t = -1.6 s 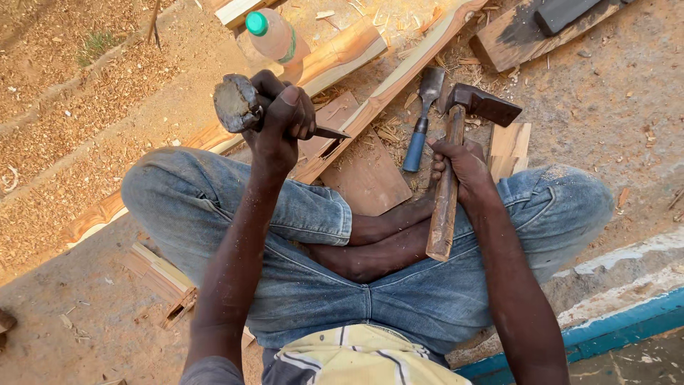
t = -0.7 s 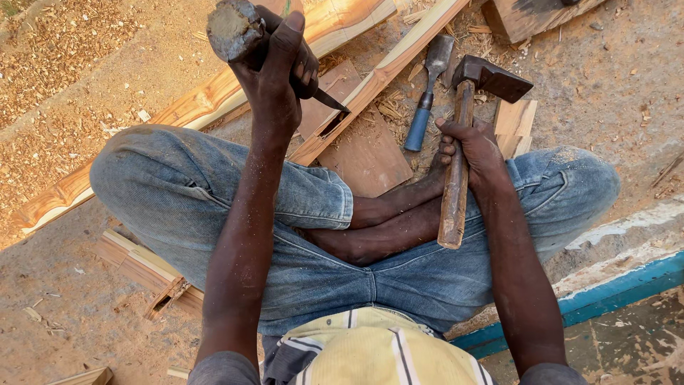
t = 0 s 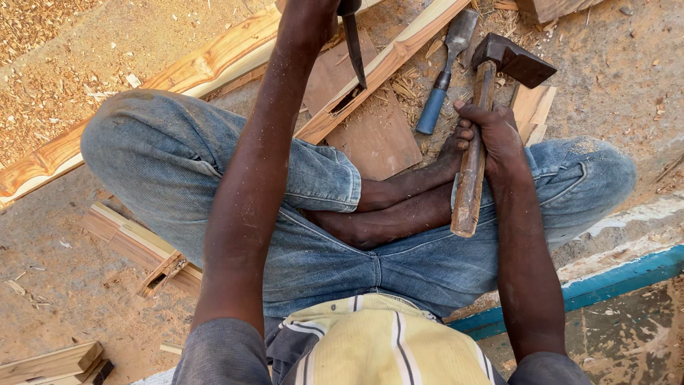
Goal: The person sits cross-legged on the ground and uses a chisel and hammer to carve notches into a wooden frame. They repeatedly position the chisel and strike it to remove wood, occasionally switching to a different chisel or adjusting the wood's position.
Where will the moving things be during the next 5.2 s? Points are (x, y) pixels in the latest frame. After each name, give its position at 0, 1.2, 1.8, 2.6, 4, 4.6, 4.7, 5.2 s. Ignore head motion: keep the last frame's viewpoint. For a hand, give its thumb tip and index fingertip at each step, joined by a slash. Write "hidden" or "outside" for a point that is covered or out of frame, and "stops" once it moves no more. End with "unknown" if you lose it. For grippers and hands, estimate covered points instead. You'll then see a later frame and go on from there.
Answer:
chisel with mushroomed handle end: (351, 32) (436, 23) (426, 8) (432, 24) (258, 90) (307, 76) (335, 75) (288, 72)
wooden-handled adze hammer: (478, 128) (656, 88) outside hidden (578, 208) (582, 209) stops
left hand: outside/(345, 1) (460, 42)/(448, 22) (447, 30)/(431, 4) (458, 45)/(439, 20) (295, 48)/(296, 70) (370, 57)/outside (387, 68)/(350, 5) (358, 53)/(333, 62)
right hand: (459, 105)/(468, 107) (571, 86)/(620, 70) (615, 104)/(665, 92) unknown

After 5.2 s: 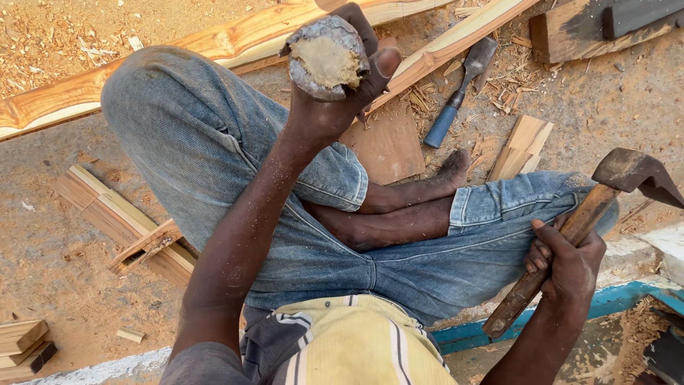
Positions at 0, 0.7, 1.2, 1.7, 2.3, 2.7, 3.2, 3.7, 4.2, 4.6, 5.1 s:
chisel with mushroomed handle end: (326, 62) (423, 89) (400, 70) (400, 72) (410, 87) (410, 83) (430, 96) (421, 57) (411, 54) (448, 86) (417, 86)
wooden-handled adze hammer: (569, 235) (569, 232) (574, 231) (574, 232) (575, 231) (574, 230) (575, 229) (574, 230) (604, 243) (628, 273) (662, 254)
left hand: (400, 56)/(372, 61) (432, 120)/(425, 71) (428, 108)/(387, 37) (424, 108)/(385, 36) (427, 124)/(402, 49) (434, 117)/(389, 44) (447, 133)/(431, 58) (449, 87)/(444, 56) (433, 94)/(425, 44) (449, 123)/(448, 62) (426, 115)/(413, 59)
right hand: (538, 223)/(557, 227) (542, 216)/(559, 223) (542, 215)/(560, 221) (542, 215)/(561, 220) (543, 216)/(563, 222) (544, 216)/(562, 220) (542, 215)/(562, 222) (542, 214)/(559, 223) (567, 222)/(586, 237) (637, 233)/(682, 238) (543, 172)/(582, 182)

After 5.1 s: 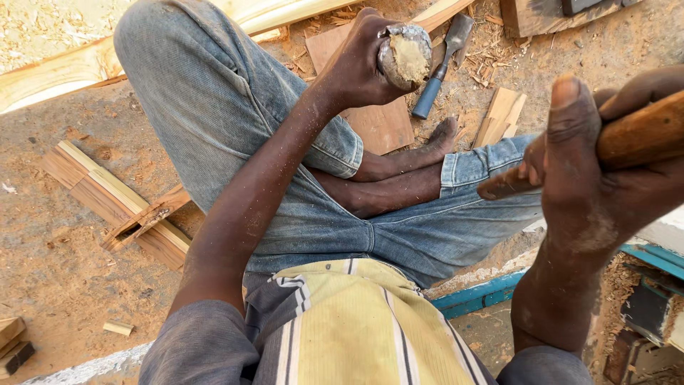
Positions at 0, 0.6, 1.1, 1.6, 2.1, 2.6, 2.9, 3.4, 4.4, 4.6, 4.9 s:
chisel with mushroomed handle end: (404, 57) (427, 41) (353, 104) (294, 26) (343, 19) outside (341, 22) (352, 36) (337, 48) (336, 48) (336, 65)
wooden-handled adze hammer: (631, 139) (527, 207) (533, 213) (534, 211) (540, 205) (606, 160) (473, 53) (510, 26) (456, 77) (668, 40) (455, 98)
left hand: (413, 86)/(399, 29) (434, 65)/(417, 27) (394, 58)/(375, 82) (356, 30)/(331, 49) (380, 31)/(360, 7) (388, 18)/outside (382, 28)/outside (383, 51)/(351, 17) (369, 57)/(344, 28) (373, 52)/(356, 51) (376, 56)/(358, 55)
right hand: (527, 87)/(560, 91) (498, 199)/(512, 207) (506, 202)/(519, 211) (509, 200)/(520, 212) (517, 192)/(527, 205) (605, 117)/(647, 115) (468, 85)/(489, 50) (494, 62)/(517, 38) (445, 104)/(471, 68) (526, 26)/(561, 40) (440, 133)/(458, 105)

